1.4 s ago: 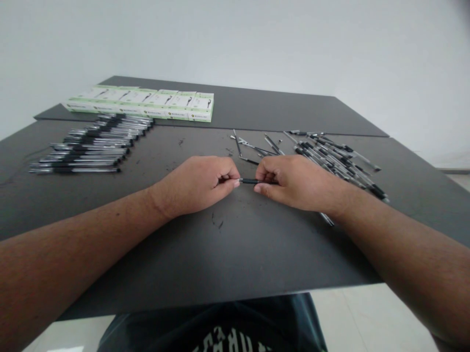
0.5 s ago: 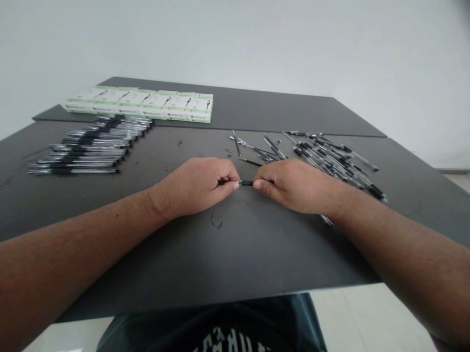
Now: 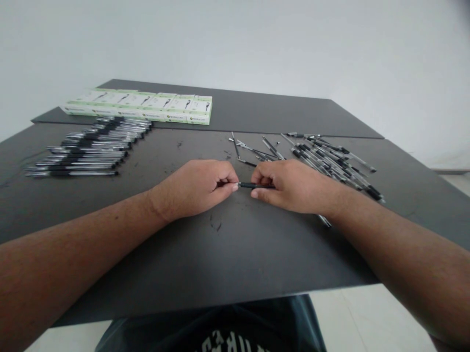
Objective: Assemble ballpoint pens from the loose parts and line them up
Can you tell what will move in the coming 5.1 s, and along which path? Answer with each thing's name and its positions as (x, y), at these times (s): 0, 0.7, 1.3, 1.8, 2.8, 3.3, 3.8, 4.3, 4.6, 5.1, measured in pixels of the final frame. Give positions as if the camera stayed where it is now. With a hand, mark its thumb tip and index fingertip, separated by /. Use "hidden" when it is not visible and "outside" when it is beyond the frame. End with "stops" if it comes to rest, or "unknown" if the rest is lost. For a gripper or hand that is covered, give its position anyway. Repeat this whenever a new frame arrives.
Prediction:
right hand: (254, 192)/(256, 189) (255, 189)/(252, 186) (257, 187)/(253, 182) (257, 186)/(254, 187) (257, 187)/(253, 183) (257, 185)/(254, 188) (257, 185)/(251, 182) (257, 187)/(253, 185) (256, 189)/(249, 182) (257, 187)/(252, 186)

